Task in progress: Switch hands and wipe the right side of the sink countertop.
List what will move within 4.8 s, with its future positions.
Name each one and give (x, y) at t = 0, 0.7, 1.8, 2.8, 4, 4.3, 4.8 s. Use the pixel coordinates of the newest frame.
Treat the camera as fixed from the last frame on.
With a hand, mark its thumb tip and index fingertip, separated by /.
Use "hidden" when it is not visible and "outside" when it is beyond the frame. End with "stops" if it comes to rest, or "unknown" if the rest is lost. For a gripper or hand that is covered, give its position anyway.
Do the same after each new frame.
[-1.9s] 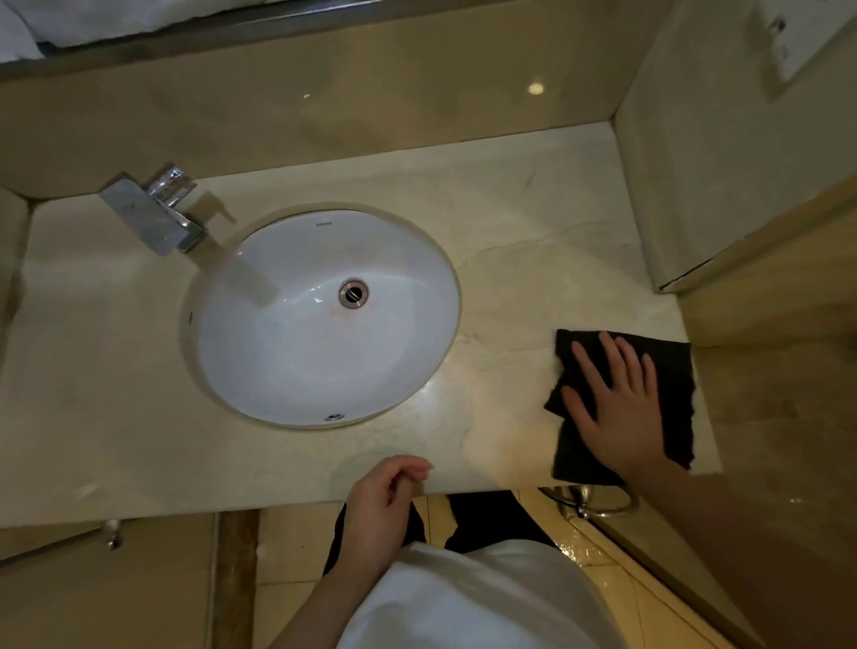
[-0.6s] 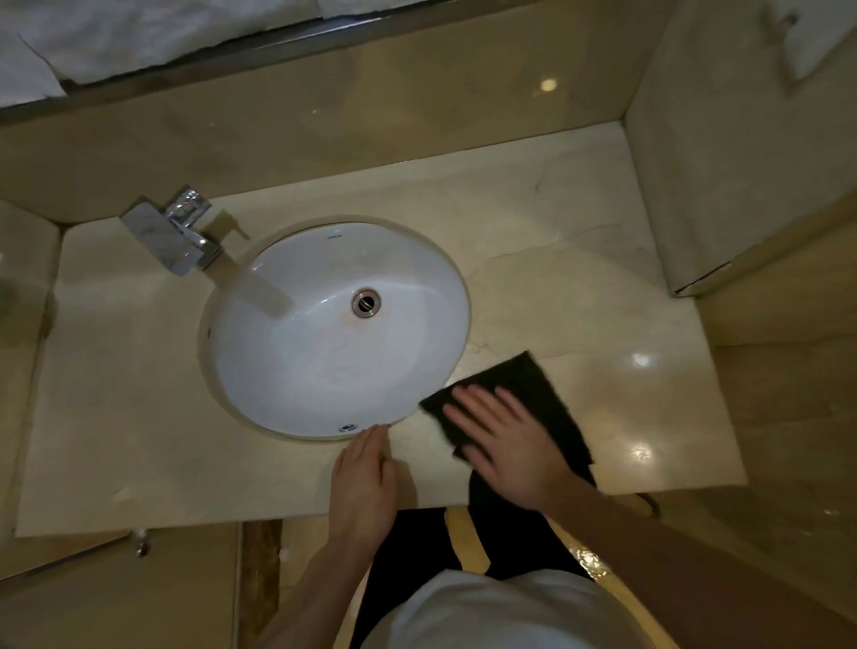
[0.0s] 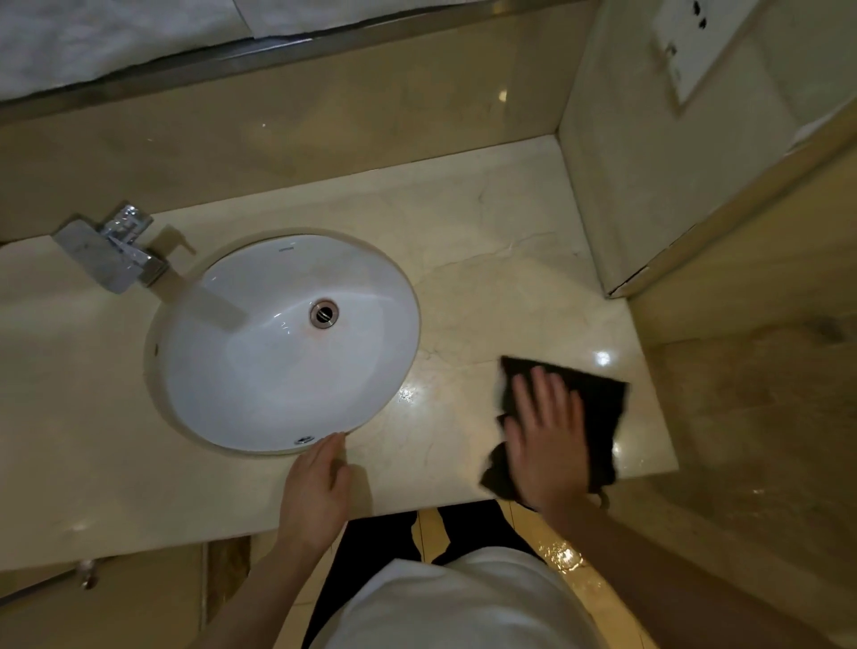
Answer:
black cloth: (556, 428) (504, 251) (533, 195) (423, 237) (368, 210) (324, 214) (192, 269)
left hand: (339, 466)/(346, 446) (333, 420)/(348, 413) (387, 310)/(397, 303) (396, 297)/(417, 307) (152, 354)/(114, 337) stops
right hand: (513, 418)/(525, 379) (469, 239)/(471, 211) (509, 181)/(514, 160) (404, 228)/(403, 203) (341, 205)/(360, 177) (301, 209)/(314, 186) (175, 281)/(179, 261)

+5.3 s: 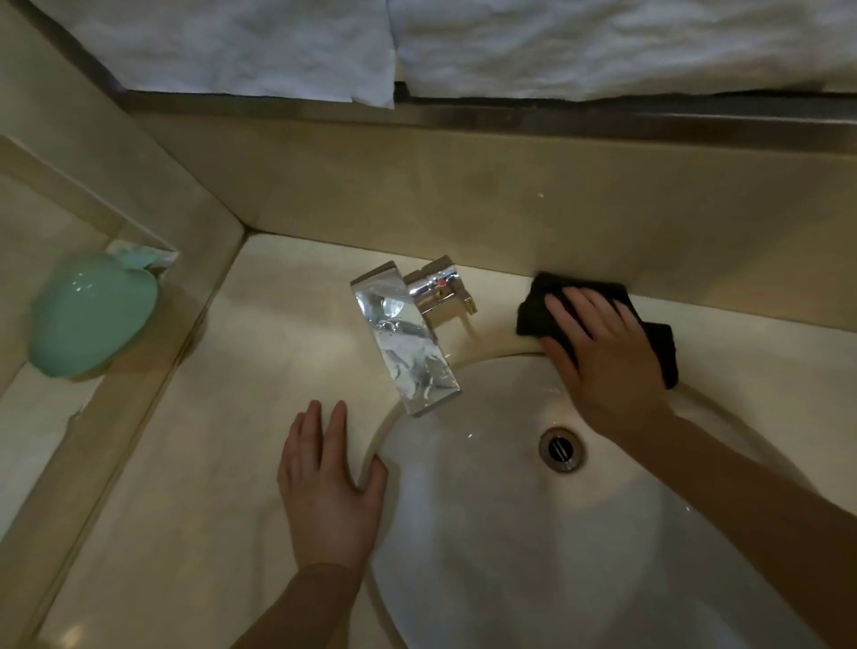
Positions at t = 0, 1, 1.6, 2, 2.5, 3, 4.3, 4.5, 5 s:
black cloth: (596, 328) (450, 382) (464, 383) (345, 492) (474, 596) outside outside outside outside
left hand: (373, 461)/(337, 407) (357, 450)/(335, 407) (326, 447)/(321, 409) (318, 446)/(338, 416) (494, 562)/(500, 529) (598, 612)/(623, 614) (824, 542)/outside (817, 525)/outside (701, 533)/(723, 487)
right hand: (551, 332)/(557, 299) (434, 387)/(448, 348) (447, 378)/(461, 348) (335, 486)/(329, 484) (523, 568)/(532, 502) outside outside outside outside

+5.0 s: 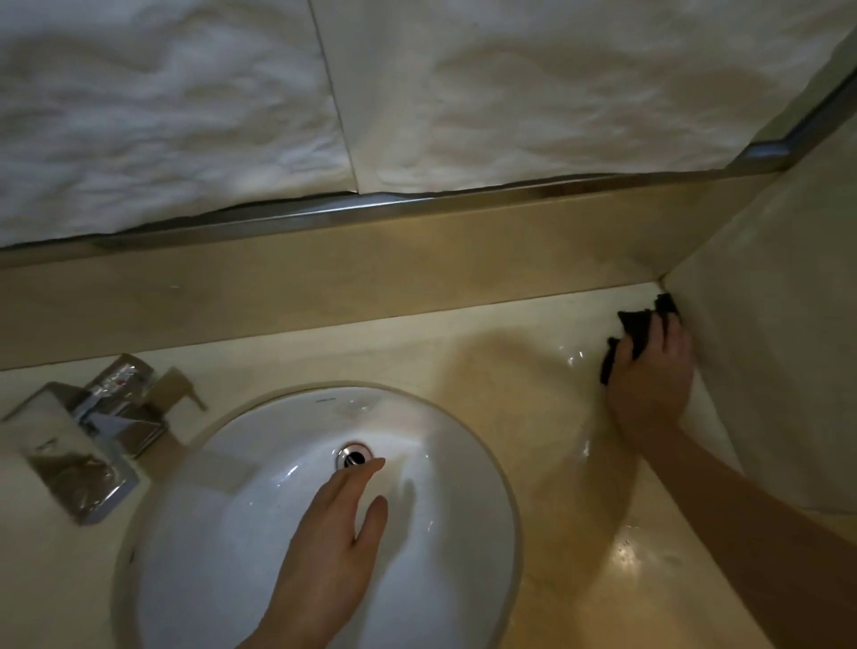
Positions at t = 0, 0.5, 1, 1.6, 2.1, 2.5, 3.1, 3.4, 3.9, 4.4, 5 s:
black cloth: (640, 337) (522, 343) (398, 344) (204, 419) (210, 426) (199, 386) (128, 369) (155, 369) (108, 388) (129, 394) outside
left hand: (380, 497)/(388, 456) (273, 521)/(283, 492) (139, 624)/(158, 573) (124, 631)/(146, 578) (123, 630)/(146, 581) (120, 629)/(143, 579) (28, 463)/(30, 436) (127, 383)/(145, 351) (85, 418)/(95, 389) (107, 412)/(134, 378) (5, 449)/outside
right hand: (636, 337)/(659, 327) (514, 346)/(510, 319) (381, 345)/(409, 322) (188, 422)/(185, 408) (202, 460)/(179, 433) (177, 409)/(190, 356) (167, 399)/(134, 372) (263, 369)/(258, 349) (260, 370)/(259, 346) (265, 368)/(265, 343) (266, 368)/(267, 344)

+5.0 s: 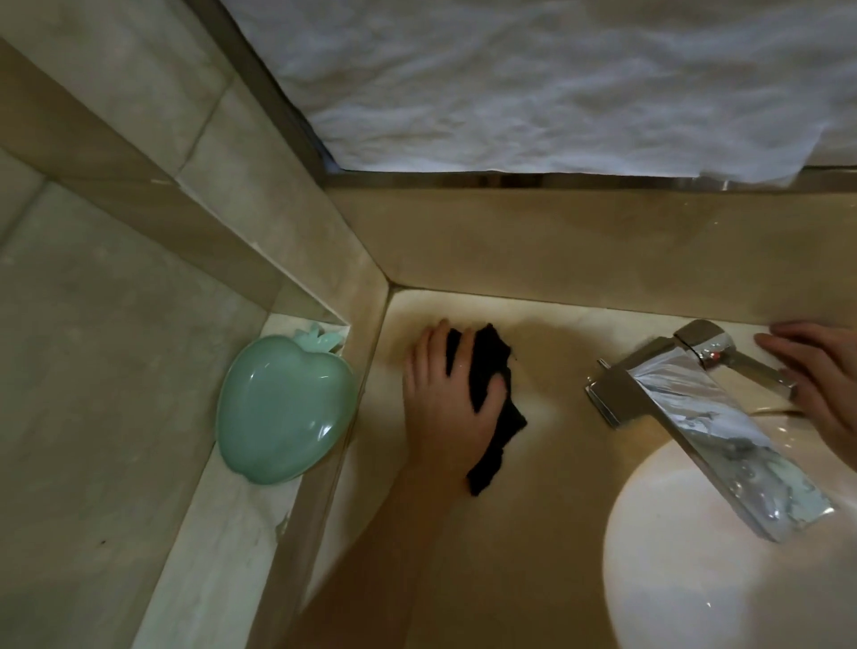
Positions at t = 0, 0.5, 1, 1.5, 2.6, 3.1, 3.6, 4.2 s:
black cloth: (479, 399) (508, 376) (536, 355) (383, 509) outside outside outside outside

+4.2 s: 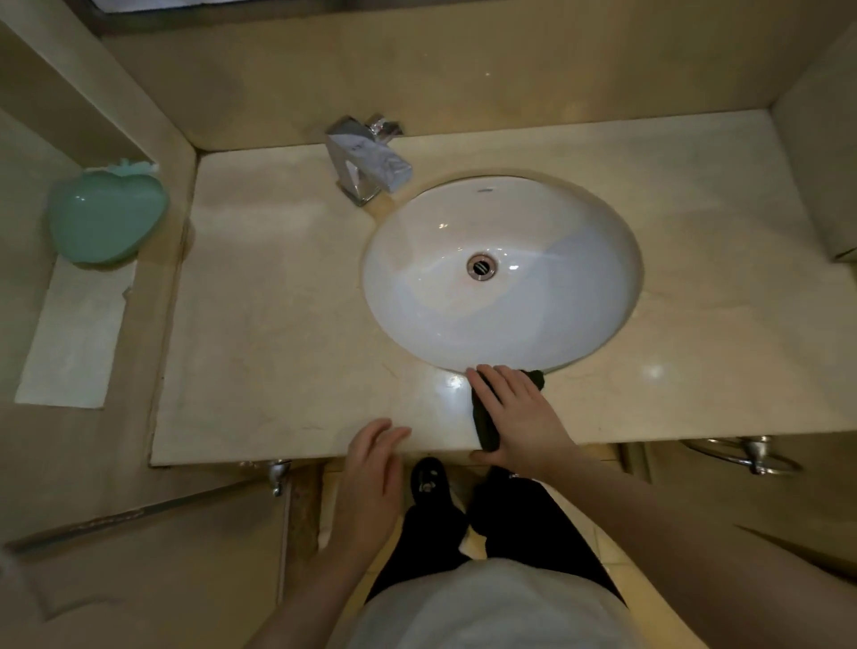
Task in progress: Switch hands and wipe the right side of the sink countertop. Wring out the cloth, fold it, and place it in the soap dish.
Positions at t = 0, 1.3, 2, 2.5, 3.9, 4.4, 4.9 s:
black cloth: (503, 405) (637, 384) (733, 377) (633, 344) hidden hidden (548, 348)
left hand: (391, 453)/(406, 430) (601, 404)/(574, 366) (578, 409)/(564, 366) (429, 419)/(440, 393) unknown
right hand: (471, 459)/(474, 373) (614, 398)/(615, 356) (721, 371)/(721, 345) (621, 360)/(585, 333) unknown

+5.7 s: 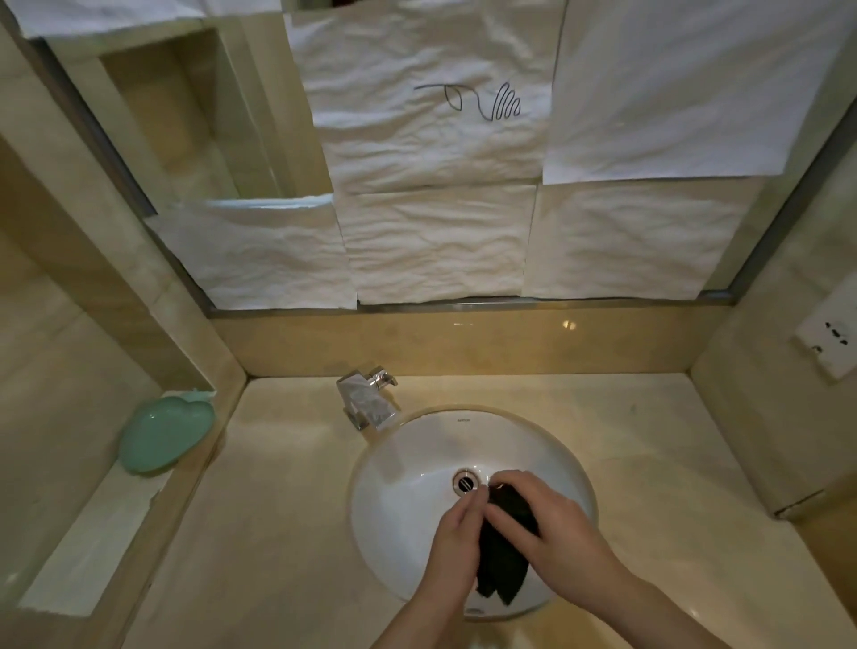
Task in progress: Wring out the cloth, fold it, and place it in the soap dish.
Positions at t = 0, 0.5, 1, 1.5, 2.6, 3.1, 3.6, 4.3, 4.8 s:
black cloth: (505, 542) (502, 477) (474, 457) (441, 424) (470, 426) (454, 447) (472, 469) (455, 420) (448, 425)
left hand: (485, 487)/(509, 491) (493, 444)/(521, 465) (462, 401)/(445, 450) (430, 392)/(448, 407) (462, 388)/(459, 412) (488, 470)/(470, 459) (522, 485)/(499, 479) (483, 444)/(470, 434) (441, 384)/(434, 425)
right hand: (485, 507)/(480, 489) (498, 442)/(497, 448) (477, 434)/(485, 462) (440, 445)/(432, 386) (482, 402)/(486, 433) (489, 422)/(454, 389) (464, 419)/(474, 429) (474, 405)/(470, 402) (461, 430)/(463, 439)

